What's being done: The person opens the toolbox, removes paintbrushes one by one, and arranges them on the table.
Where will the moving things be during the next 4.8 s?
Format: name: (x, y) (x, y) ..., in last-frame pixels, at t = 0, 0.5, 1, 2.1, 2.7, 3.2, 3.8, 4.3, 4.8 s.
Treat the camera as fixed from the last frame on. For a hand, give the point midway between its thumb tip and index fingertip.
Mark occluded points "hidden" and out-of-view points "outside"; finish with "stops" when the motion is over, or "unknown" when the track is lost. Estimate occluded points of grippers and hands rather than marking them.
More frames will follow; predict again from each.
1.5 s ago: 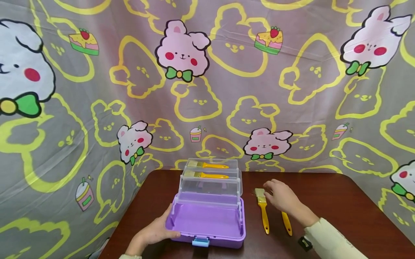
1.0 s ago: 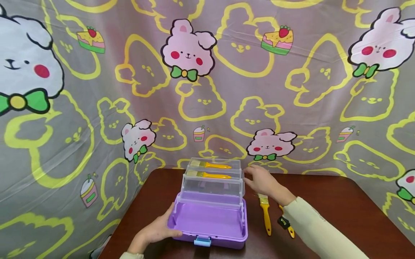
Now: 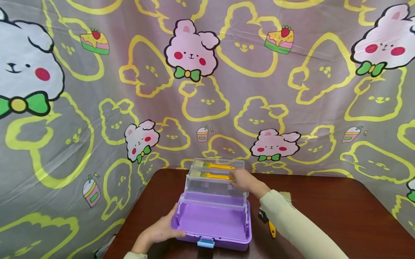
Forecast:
yellow-handled paintbrush: (211, 176) (211, 175) (210, 174) (219, 172) (251, 176) (291, 186) (322, 198) (325, 206) (320, 211)
right hand: (229, 182) (227, 178) (220, 174) (228, 174) (263, 180) (303, 192) (335, 206) (337, 215) (328, 222)

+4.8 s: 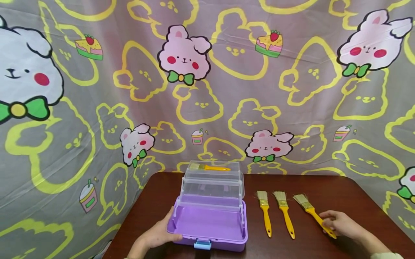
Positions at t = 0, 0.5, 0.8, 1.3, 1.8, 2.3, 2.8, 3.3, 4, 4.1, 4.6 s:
yellow-handled paintbrush: (312, 212) (304, 212) stops
right hand: (322, 222) (309, 220) (307, 220) (309, 214) (287, 194) (259, 179) (236, 171) (229, 168) (226, 170) stops

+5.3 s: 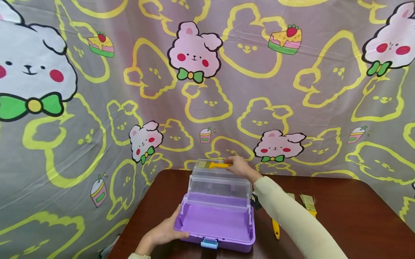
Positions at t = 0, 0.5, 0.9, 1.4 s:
yellow-handled paintbrush: (216, 165) (218, 165) (229, 165) hidden
right hand: (224, 166) (224, 166) (237, 166) unknown

